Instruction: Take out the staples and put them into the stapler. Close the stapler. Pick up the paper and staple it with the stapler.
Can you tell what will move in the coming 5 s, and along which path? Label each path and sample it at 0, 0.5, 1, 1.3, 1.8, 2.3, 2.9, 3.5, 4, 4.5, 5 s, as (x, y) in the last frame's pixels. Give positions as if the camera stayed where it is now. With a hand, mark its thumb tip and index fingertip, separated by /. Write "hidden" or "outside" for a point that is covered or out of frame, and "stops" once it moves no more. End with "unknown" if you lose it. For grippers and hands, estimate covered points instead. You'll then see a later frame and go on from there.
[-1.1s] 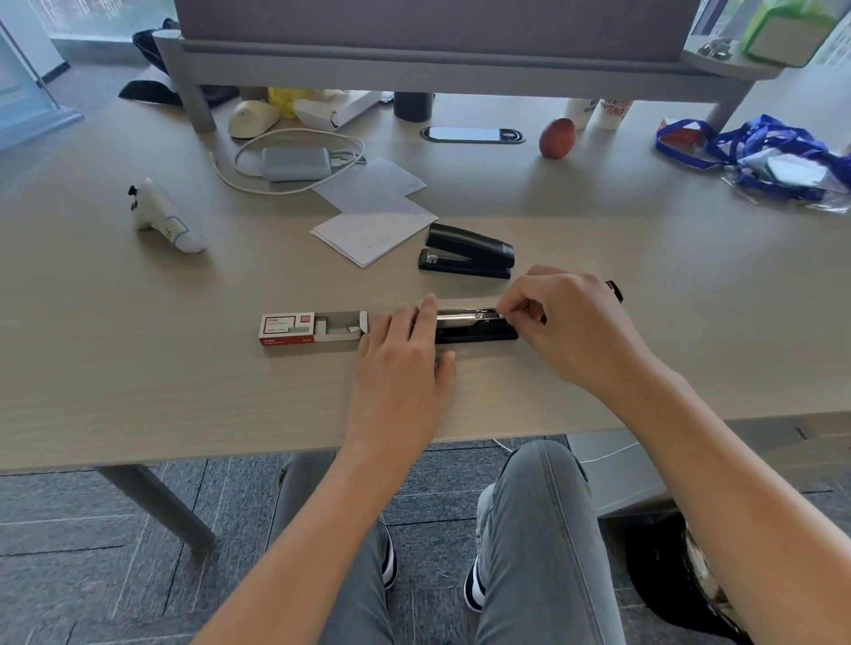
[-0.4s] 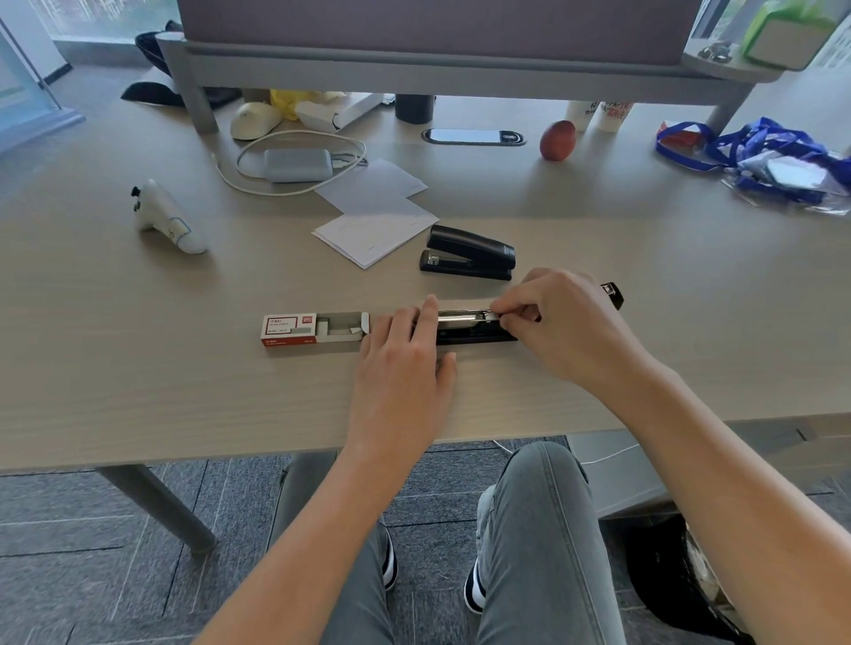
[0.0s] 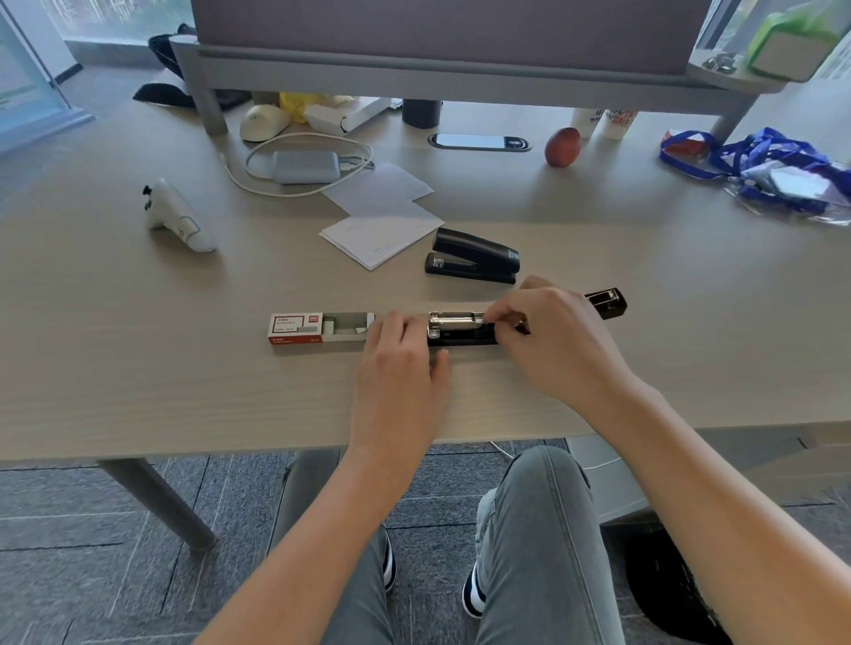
black stapler: (468, 330) (455, 331) (506, 329) (501, 326) (479, 322) (456, 302) (440, 274) (449, 274) (473, 312) (530, 343) (540, 351)
white paper sheets: (382, 234) (382, 234) (382, 234) (382, 234) (382, 234) (382, 234) (393, 222) (378, 194) (392, 228) (440, 267) (449, 282)
strip of silver staples: (477, 318) (446, 317) hidden hidden hidden hidden hidden hidden hidden hidden hidden
left hand: (440, 354)/(424, 322) (437, 355)/(425, 320) (446, 350)/(439, 298) (446, 350)/(433, 292) (454, 348)/(428, 284) (438, 311)/(413, 247) (391, 255)/(361, 227) (336, 214)/(342, 198) (355, 260)/(367, 220) (401, 285)/(422, 260) (411, 288)/(428, 266)
right hand: (503, 320)/(482, 315) (466, 318)/(445, 309) (570, 330)/(573, 336) (540, 306)/(549, 281) (486, 330)/(484, 292) (463, 323)/(467, 289) (443, 303)/(458, 289) (449, 300)/(462, 286) (467, 301)/(474, 333) (515, 289)/(485, 326) (530, 280)/(494, 336)

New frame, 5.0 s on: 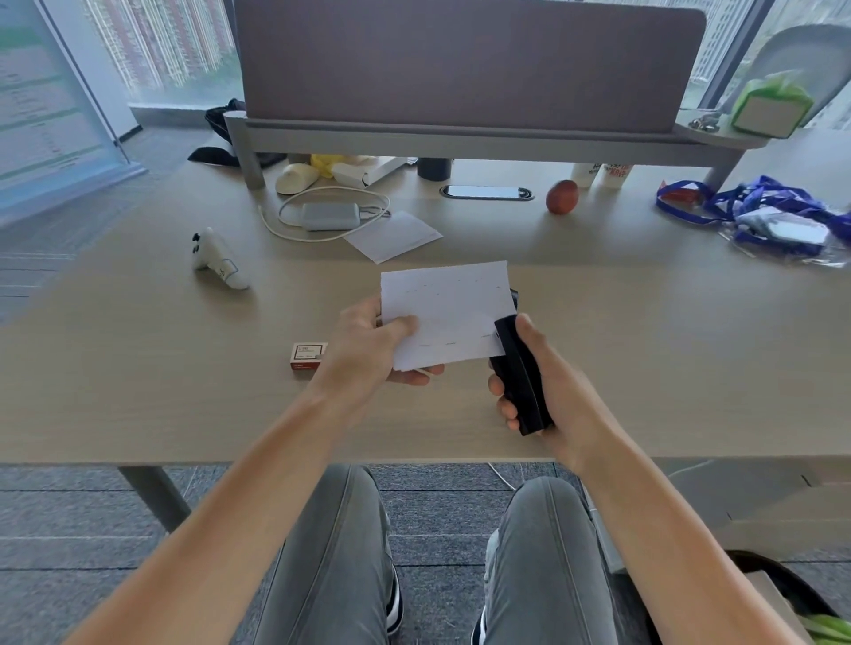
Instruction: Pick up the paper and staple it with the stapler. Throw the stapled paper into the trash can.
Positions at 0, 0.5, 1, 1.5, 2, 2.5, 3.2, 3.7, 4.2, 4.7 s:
black stapler: (521, 375) (518, 378) (508, 380) (506, 352) (490, 352) (490, 352) (490, 352) (490, 352) (490, 352) hidden
white paper sheets: (447, 315) (449, 317) (438, 326) (399, 308) (418, 299) (479, 306) (589, 388) (781, 489) outside outside
left hand: (414, 320)/(429, 302) (424, 340)/(430, 330) (427, 356)/(435, 343) (385, 338)/(392, 319) (392, 324)/(403, 310) (415, 294)/(428, 300) (501, 373)/(519, 387) (700, 452)/(696, 419) outside outside
right hand: (516, 315)/(488, 365) (513, 316)/(495, 368) (497, 321)/(484, 371) (500, 375)/(506, 366) (481, 347)/(496, 290) (541, 310)/(534, 317) (678, 403)/(663, 400) outside outside outside

